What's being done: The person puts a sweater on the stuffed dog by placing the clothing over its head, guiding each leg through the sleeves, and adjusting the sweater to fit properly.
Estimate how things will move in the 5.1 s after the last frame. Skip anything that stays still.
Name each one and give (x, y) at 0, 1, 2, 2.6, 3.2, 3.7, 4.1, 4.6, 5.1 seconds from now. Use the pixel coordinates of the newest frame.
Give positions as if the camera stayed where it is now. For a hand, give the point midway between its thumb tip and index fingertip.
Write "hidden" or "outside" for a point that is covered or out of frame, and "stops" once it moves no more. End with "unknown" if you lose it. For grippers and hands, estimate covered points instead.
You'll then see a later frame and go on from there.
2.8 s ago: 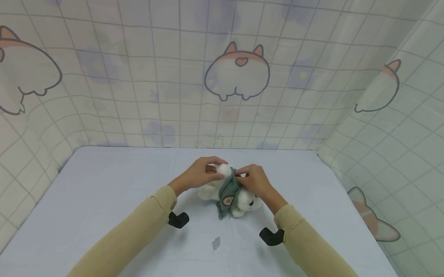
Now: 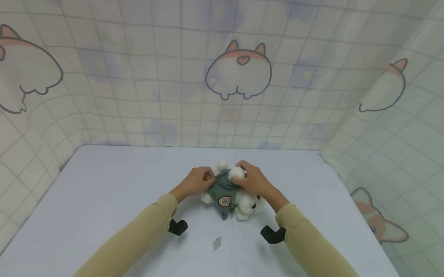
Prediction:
white stuffed dog: (234, 193) (236, 194) (239, 185) (248, 169) (245, 169) (238, 172) (237, 173) (236, 175) (233, 180)
green toy sweater with badge: (224, 192) (228, 195) (231, 186) (243, 176) (240, 181) (239, 183) (237, 184) (238, 186) (235, 188)
left hand: (215, 178) (234, 177) (231, 167) (232, 162) (230, 170) (230, 178) (216, 173) (225, 152) (226, 162)
right hand: (233, 173) (244, 175) (258, 172) (252, 169) (248, 164) (240, 159) (239, 160) (233, 163) (236, 164)

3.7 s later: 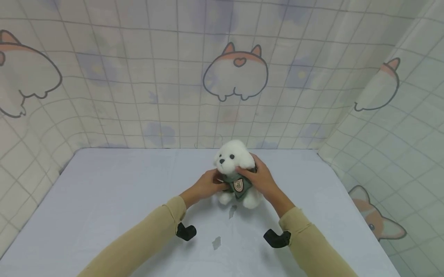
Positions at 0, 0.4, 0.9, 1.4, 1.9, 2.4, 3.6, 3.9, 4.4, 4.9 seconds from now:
white stuffed dog: (237, 172) (236, 173) (234, 175) (231, 180) (223, 175) (224, 170) (224, 186) stops
green toy sweater with badge: (237, 183) (236, 184) (236, 186) (234, 188) (229, 175) (230, 170) (229, 184) (229, 183) (230, 189) (230, 188)
left hand: (229, 178) (215, 173) (223, 153) (225, 162) (210, 157) (207, 159) (228, 160) (225, 166) (226, 174) (226, 174)
right hand: (238, 159) (237, 160) (232, 163) (234, 164) (244, 163) (242, 169) (240, 172) stops

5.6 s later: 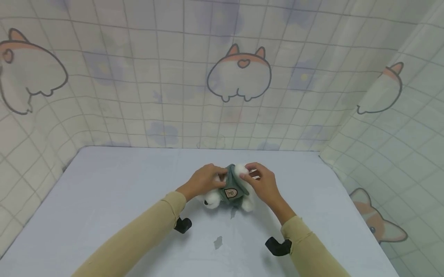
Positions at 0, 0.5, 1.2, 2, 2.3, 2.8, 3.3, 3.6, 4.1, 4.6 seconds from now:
white stuffed dog: (228, 190) (228, 191) (227, 191) (228, 189) (228, 189) (224, 192) (223, 193) (223, 191) (223, 184) (222, 179)
left hand: (227, 178) (228, 175) (227, 177) (227, 173) (227, 172) (230, 170) (219, 179) (213, 183) (212, 174) (219, 156)
right hand: (241, 171) (235, 172) (230, 173) (247, 187) (251, 188) (239, 173) (231, 176) (234, 176) (236, 171) (237, 178)

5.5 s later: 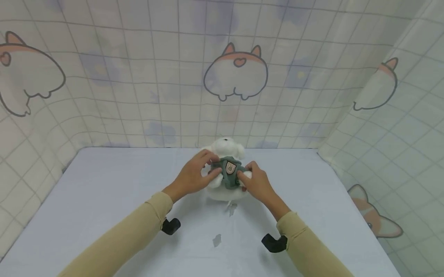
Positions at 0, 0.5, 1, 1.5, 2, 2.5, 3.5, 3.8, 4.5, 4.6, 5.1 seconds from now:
white stuffed dog: (226, 169) (224, 169) (225, 169) (224, 170) (225, 170) (225, 169) (219, 169) (225, 164) (238, 158) (238, 158) (225, 162)
green toy sweater with badge: (229, 172) (226, 173) (226, 172) (225, 174) (224, 174) (219, 170) (216, 164) (223, 158) (235, 157) (235, 158) (224, 164)
left hand: (220, 166) (217, 173) (215, 174) (214, 176) (214, 176) (220, 176) (205, 161) (207, 158) (209, 153) (209, 154) (215, 165)
right hand: (239, 171) (235, 172) (237, 175) (237, 176) (236, 177) (228, 171) (233, 175) (229, 172) (240, 165) (240, 166) (230, 174)

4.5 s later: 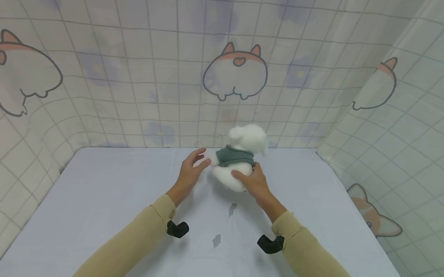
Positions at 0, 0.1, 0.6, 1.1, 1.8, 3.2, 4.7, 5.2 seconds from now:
white stuffed dog: (237, 158) (237, 158) (224, 162) (224, 166) (224, 169) (224, 166) (244, 167) (248, 166)
green toy sweater with badge: (234, 157) (234, 158) (224, 163) (222, 168) (222, 176) (222, 174) (240, 168) (241, 168)
left hand: (208, 153) (209, 154) (214, 165) (215, 172) (206, 185) (211, 181) (228, 177) (227, 182)
right hand: (239, 165) (240, 165) (230, 174) (226, 177) (228, 191) (227, 184) (241, 164) (247, 163)

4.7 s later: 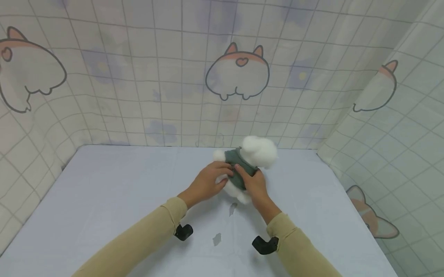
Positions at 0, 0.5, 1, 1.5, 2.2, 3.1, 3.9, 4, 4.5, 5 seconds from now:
white stuffed dog: (245, 166) (249, 166) (251, 162) (250, 161) (246, 159) (242, 153) (242, 148) (242, 149) (238, 152) (239, 152)
green toy sweater with badge: (241, 167) (242, 167) (244, 162) (246, 160) (244, 158) (244, 151) (239, 158) (238, 159) (235, 164) (236, 164)
left hand: (229, 176) (228, 181) (232, 170) (225, 159) (225, 157) (226, 163) (228, 155) stops
right hand: (242, 164) (248, 163) (250, 160) (250, 158) (243, 158) (238, 155) (243, 159) (242, 160) stops

